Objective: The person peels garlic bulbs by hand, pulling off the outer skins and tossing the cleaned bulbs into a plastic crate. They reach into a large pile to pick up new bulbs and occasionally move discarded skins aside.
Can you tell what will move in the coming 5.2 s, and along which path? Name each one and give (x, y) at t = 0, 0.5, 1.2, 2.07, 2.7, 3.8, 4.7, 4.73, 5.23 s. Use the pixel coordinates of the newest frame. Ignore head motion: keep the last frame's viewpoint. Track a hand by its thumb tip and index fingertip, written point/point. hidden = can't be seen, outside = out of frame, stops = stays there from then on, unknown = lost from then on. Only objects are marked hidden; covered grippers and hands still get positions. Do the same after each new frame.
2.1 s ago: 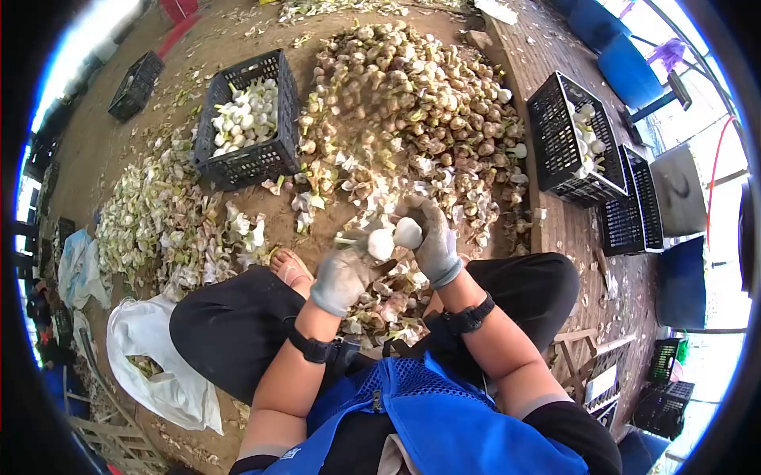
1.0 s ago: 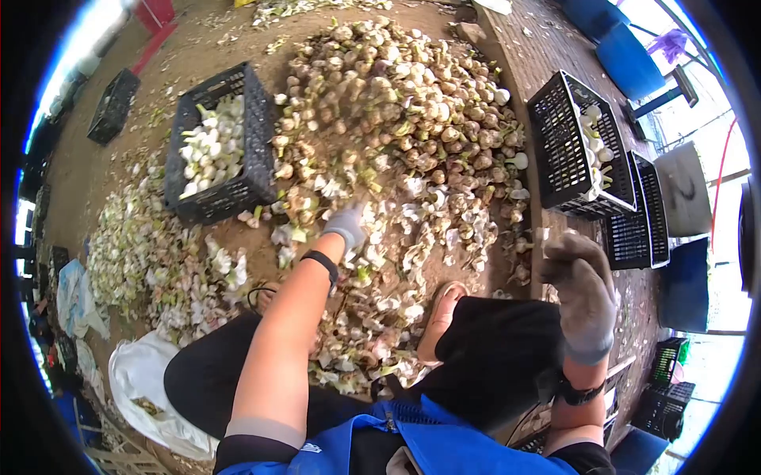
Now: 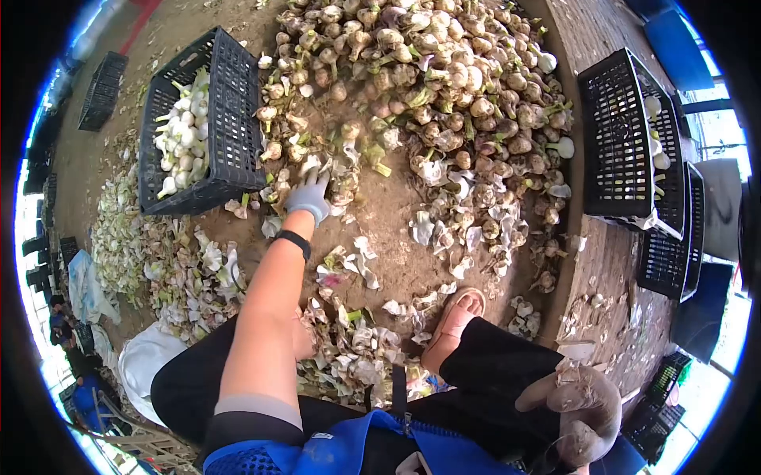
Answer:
bunch of loose garlic skins: (357, 344) (396, 338) (375, 378) (369, 362) (369, 362) (341, 340) (247, 316) (238, 310) (208, 290)
left hand: (323, 199)/(325, 169) (401, 278)/(407, 257) (361, 379)/(386, 380) (417, 266)/(429, 237) (366, 338)/(383, 295) (354, 375)/(367, 371) (236, 330)/(236, 325) (226, 319)/(225, 316) (378, 342)/(387, 333)
right hand: (569, 431)/(564, 393) (574, 433)/(563, 405) (580, 467)/(579, 438) outside outside (598, 462)/(598, 444) (584, 449)/(583, 430) (582, 451)/(581, 433) (569, 469)/(566, 455)

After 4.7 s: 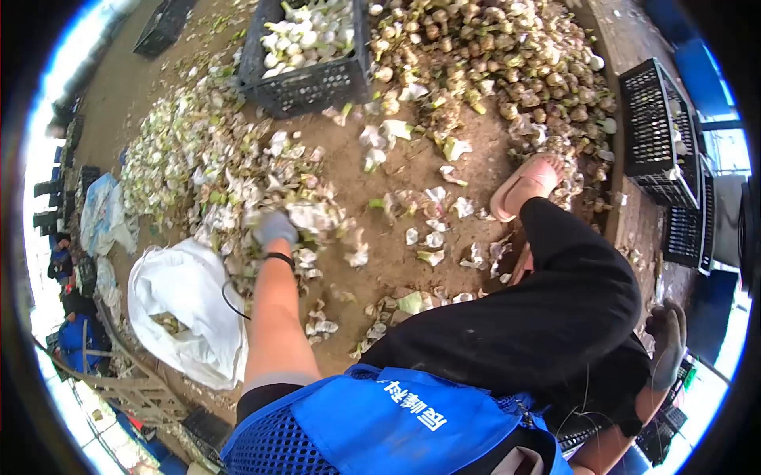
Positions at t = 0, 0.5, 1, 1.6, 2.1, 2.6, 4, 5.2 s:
bunch of loose garlic skins: (307, 220) (281, 191) (281, 191) (281, 191) (281, 191) (281, 191) hidden hidden
left hand: (290, 228)/(288, 226) (460, 260)/(469, 253) (266, 198)/(256, 177) (401, 247)/(406, 232) (477, 156)/(473, 146) (467, 140)/(467, 131) (520, 100)/(520, 102) (593, 95)/(595, 91)
right hand: (673, 313)/(667, 300) (675, 314)/(668, 303) (655, 293)/(649, 283) (494, 238)/(488, 233) (539, 163)/(532, 163) (543, 166)/(537, 165) (602, 155)/(605, 152) (668, 120)/(675, 113)

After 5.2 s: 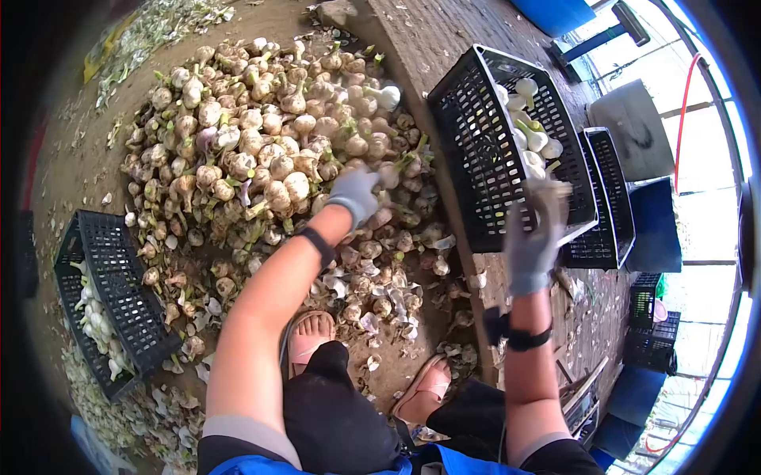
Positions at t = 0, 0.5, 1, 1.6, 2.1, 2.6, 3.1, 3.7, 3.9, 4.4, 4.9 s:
garlic bulb with short green stem: (385, 177) (353, 276) (359, 279) (356, 298) (353, 289) (334, 279) (329, 281) (402, 271) (515, 183) stops
garlic bulb with green stem: hidden hidden hidden hidden hidden hidden hidden hidden (284, 171) (331, 272) (337, 290)
left hand: (377, 202)/(381, 186) (340, 253)/(348, 237) (329, 277)/(346, 263) (331, 299)/(345, 298) (318, 295)/(326, 268) (331, 297)/(325, 289) (304, 283)/(307, 276) (326, 279)/(335, 251) (300, 202)/(314, 171) (330, 294)/(321, 256) (316, 268)/(324, 255)
right hand: (513, 207)/(529, 183) (339, 291)/(361, 270) (382, 263)/(356, 255) (370, 273)/(347, 270) (369, 283)/(359, 267) (354, 287)/(360, 288) (350, 300)/(356, 294) (425, 263)/(410, 252) (522, 227)/(492, 205) (346, 282)/(331, 264) (329, 303)/(347, 278)

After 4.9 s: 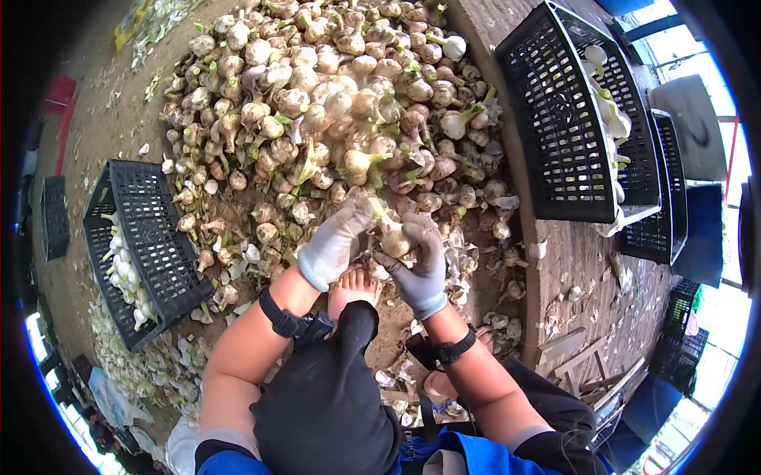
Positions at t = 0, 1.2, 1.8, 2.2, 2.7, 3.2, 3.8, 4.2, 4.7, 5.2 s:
garlic bulb with green stem: (395, 239) (407, 274) (394, 236) (378, 228) (498, 230) hidden hidden hidden hidden hidden
purple-tinged garlic bulb with long stem: hidden hidden hidden hidden hidden (429, 216) (419, 192) (412, 207) (418, 237) (409, 318)
left hand: (373, 211)/(383, 199) (350, 249)/(362, 229) (369, 242)/(370, 234) (357, 234)/(360, 226) (393, 226)/(406, 200) (390, 209)/(394, 197) (384, 192)/(387, 176) (388, 191)/(386, 159) (388, 240)/(395, 243) (372, 268)/(401, 250)
right hand: (383, 253)/(408, 226) (429, 260)/(398, 238) (452, 233)/(434, 229) (467, 257)/(446, 226) (532, 223)/(512, 205) (458, 225)/(429, 224) (416, 209)/(421, 177) (404, 221)/(411, 210) (436, 219)/(416, 203) (428, 258)/(392, 254)

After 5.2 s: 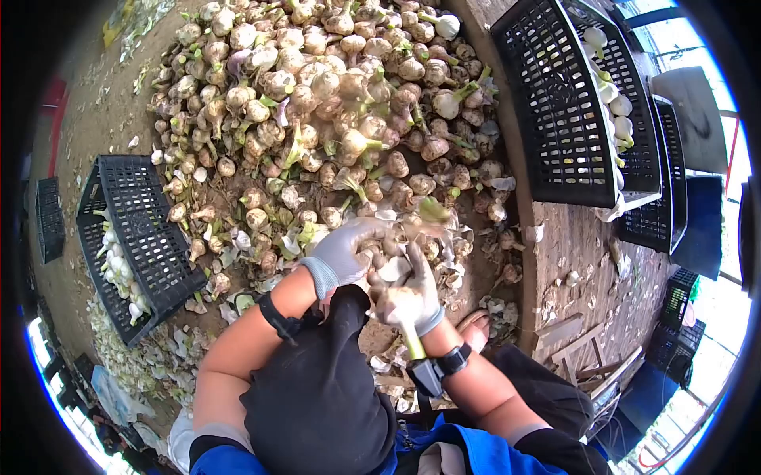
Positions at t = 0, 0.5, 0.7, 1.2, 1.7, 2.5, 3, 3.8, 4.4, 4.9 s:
purple-tinged garlic bulb with long stem: (401, 304) (389, 244) (399, 236) (402, 231) (400, 235) (405, 239) (372, 215) (378, 232) (622, 141) hidden
left hand: (362, 252)/(391, 233) (382, 250)/(385, 224) (386, 250)/(386, 227) (378, 235)/(386, 216) (370, 225)/(377, 215) (362, 250)/(380, 222) (336, 204)/(346, 204) (347, 222)/(355, 219) (368, 246)/(377, 229) (376, 216)/(384, 196)
right hand: (420, 241)/(382, 238) (411, 248)/(398, 232) (400, 252)/(406, 214) (390, 248)/(415, 210) (413, 249)/(418, 206) (415, 239)/(401, 227) (400, 268)/(409, 232) (422, 230)/(426, 219) (556, 190)/(539, 163) (377, 247)/(400, 208)

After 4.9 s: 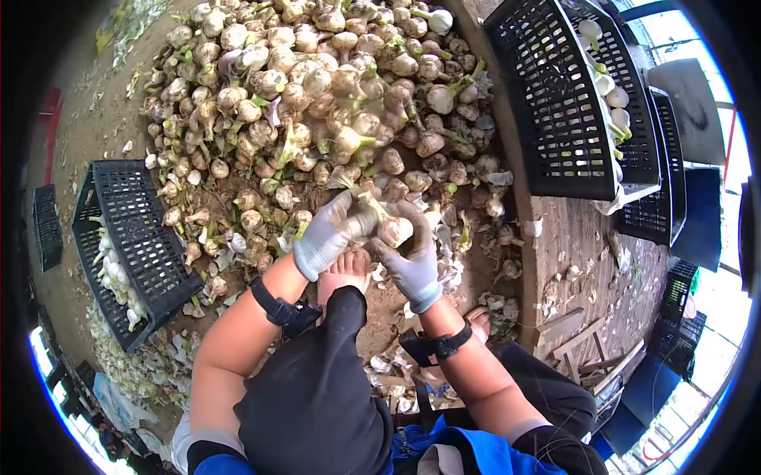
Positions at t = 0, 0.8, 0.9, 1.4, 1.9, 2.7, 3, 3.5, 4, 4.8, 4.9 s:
garlic bulb with pale green stem: (394, 229) (395, 245) (395, 253) (383, 218) (380, 220) (575, 169) (622, 116) hidden hidden hidden hidden
pinkish garlic bulb with stem: hidden hidden hidden hidden hidden hidden hidden (423, 154) (385, 219) (392, 252) (388, 270)
left hand: (371, 214)/(379, 193) (366, 230)/(386, 224) (356, 219)/(370, 210) (376, 242)/(377, 223) (367, 250)/(372, 235) (258, 256)/(255, 227) (261, 252)/(259, 235) (310, 194)/(304, 158) (361, 192)/(371, 177) (355, 228)/(366, 213) (343, 224)/(351, 207)
right hand: (373, 245)/(396, 206) (414, 222)/(396, 202) (421, 231)/(392, 206) (395, 230)/(396, 206) (395, 231)/(407, 231) (591, 171)/(561, 137) (479, 189)/(478, 173) (407, 166)/(426, 140) (371, 232)/(394, 204) (425, 227)/(382, 200) (413, 237)/(375, 207)

